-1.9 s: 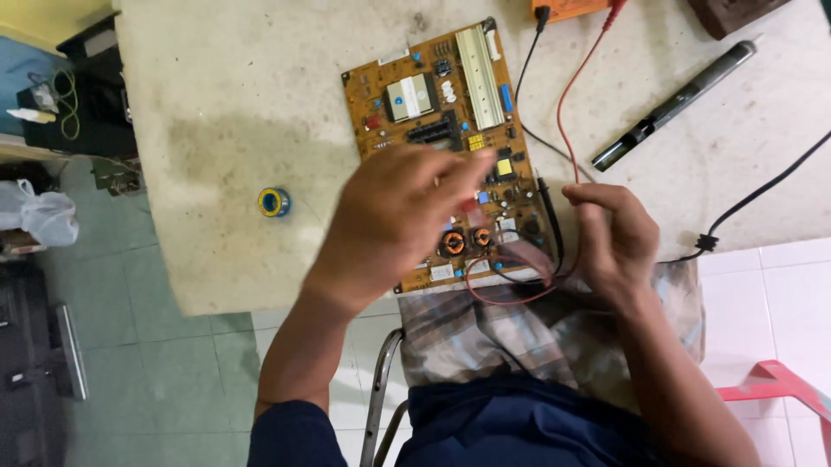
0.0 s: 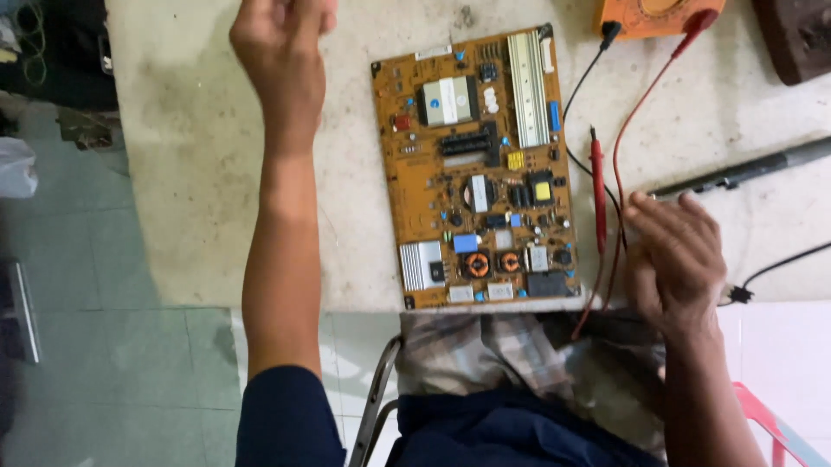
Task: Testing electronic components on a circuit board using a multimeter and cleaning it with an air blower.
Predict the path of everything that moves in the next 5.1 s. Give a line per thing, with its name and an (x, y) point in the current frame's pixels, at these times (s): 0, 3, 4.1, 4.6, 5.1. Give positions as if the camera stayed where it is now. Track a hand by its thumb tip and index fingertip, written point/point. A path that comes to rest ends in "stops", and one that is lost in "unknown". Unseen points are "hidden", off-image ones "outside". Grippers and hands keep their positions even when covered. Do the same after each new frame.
teal rubber air blower: hidden hidden (427, 197) (453, 157) (416, 147)
right hand: (645, 243)/(630, 217) (595, 215)/(623, 259) (587, 240)/(580, 238) (585, 237)/(581, 229) (588, 234)/(588, 222)

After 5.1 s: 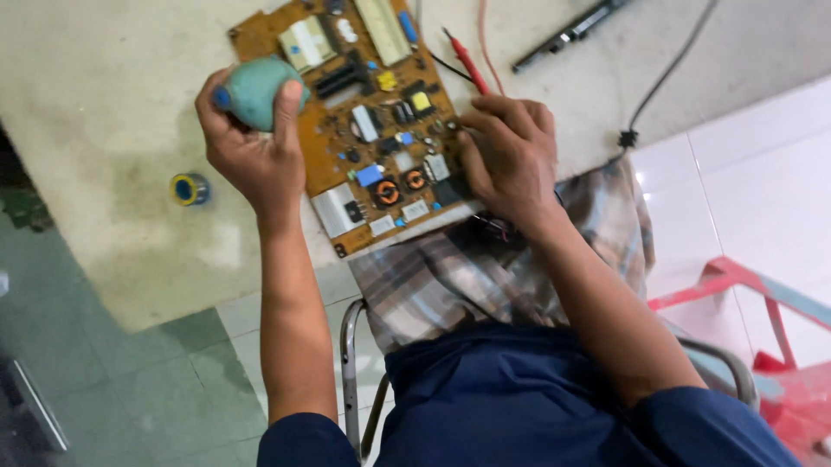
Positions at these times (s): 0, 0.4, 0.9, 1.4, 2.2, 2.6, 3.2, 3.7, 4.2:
teal rubber air blower: (264, 93) (242, 143) (296, 12) outside (207, 1) (166, 24) (166, 41) (222, 12) outside
left hand: (287, 87)/(237, 79) (270, 132)/(213, 130) (323, 18)/(282, 2) (215, 1)/outside (233, 6)/outside (177, 5)/outside (170, 13)/(124, 2) outside outside
right hand: (463, 131)/(460, 120) (452, 136)/(454, 126) (420, 67)/(415, 47) (422, 55)/(415, 48) (429, 54)/(423, 48) stops

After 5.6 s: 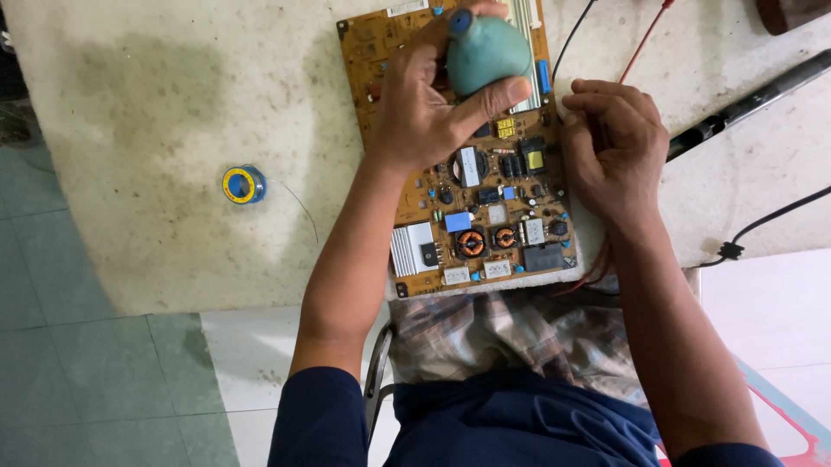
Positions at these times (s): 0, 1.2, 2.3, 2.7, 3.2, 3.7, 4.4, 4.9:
teal rubber air blower: (488, 57) (532, 131) (367, 62) (350, 50) (311, 44) (304, 32) (291, 32) (333, 23)
left hand: (519, 93)/(504, 21) (569, 162)/(563, 109) (329, 26)/(369, 53) (306, 7)/(349, 21) (261, 8)/(309, 54) outside/(274, 4) (231, 6)/outside outside

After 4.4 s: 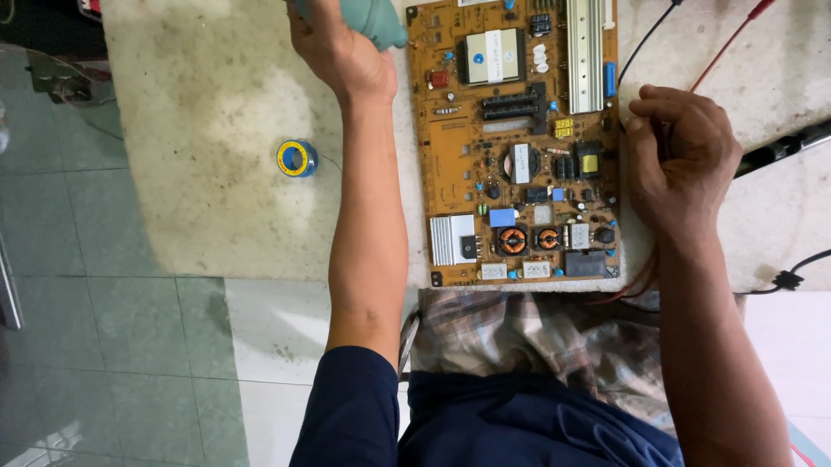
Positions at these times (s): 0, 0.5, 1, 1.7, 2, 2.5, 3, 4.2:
teal rubber air blower: (364, 17) (405, 12) (429, 9) (466, 5) (502, 12) (515, 12) (516, 22) (545, 54)

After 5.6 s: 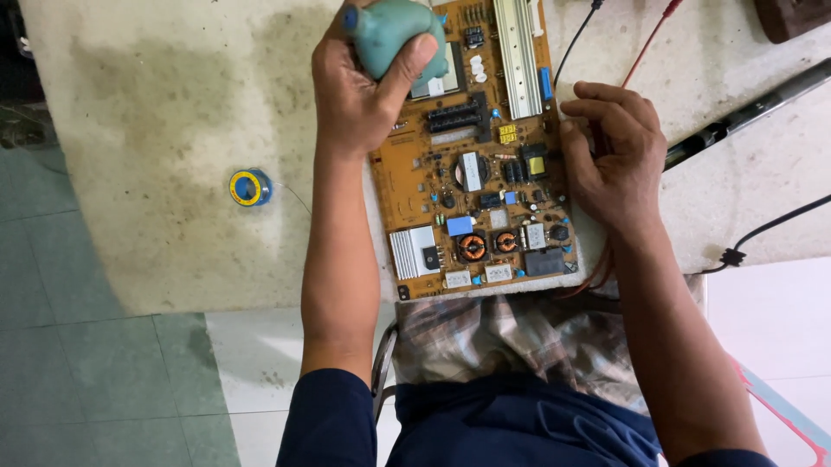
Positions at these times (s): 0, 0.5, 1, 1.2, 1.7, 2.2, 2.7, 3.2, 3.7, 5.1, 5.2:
teal rubber air blower: (396, 40) (398, 29) outside (333, 1) outside outside outside outside outside outside outside
left hand: (423, 48)/(407, 7) (415, 25)/outside outside outside outside outside outside outside outside outside outside
right hand: (572, 121)/(565, 110) (573, 121)/(566, 107) (574, 118)/(568, 107) (574, 118)/(567, 107) (578, 119)/(568, 107) (577, 118)/(571, 106) (568, 120)/(568, 102) (575, 119)/(569, 105) (618, 121)/(612, 125) (626, 218)/(653, 193) (641, 219)/(662, 198)

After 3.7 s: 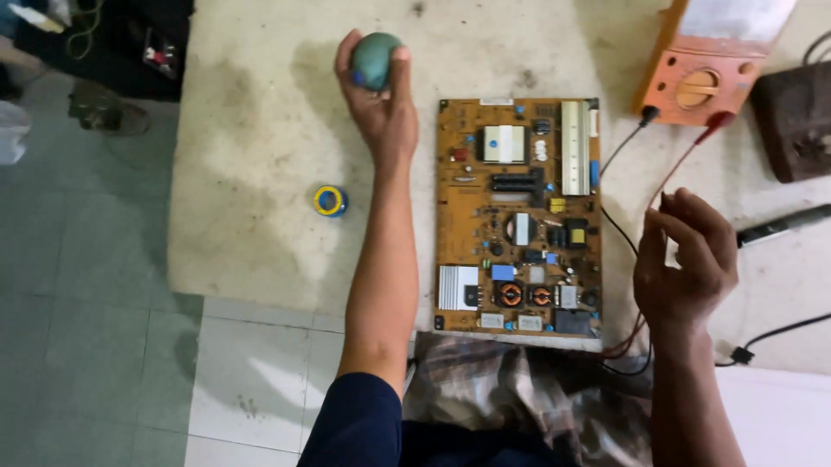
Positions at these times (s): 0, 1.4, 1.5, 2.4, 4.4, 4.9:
teal rubber air blower: (374, 61) (441, 60) (442, 58) (444, 62) hidden hidden
red multimeter probe: hidden (659, 304) (664, 307) (686, 349) (798, 361) outside
black multimeter probe: hidden hidden hidden hidden (488, 374) outside
left hand: (399, 53)/(360, 36) (444, 75)/(418, 46) (443, 74)/(416, 43) (442, 82)/(408, 47) (500, 382)/(510, 367) outside/(588, 460)
right hand: (653, 213)/(649, 214) (649, 298)/(676, 280) (661, 303)/(682, 287) (668, 343)/(676, 322) (796, 327)/(807, 305) (633, 456)/(597, 409)

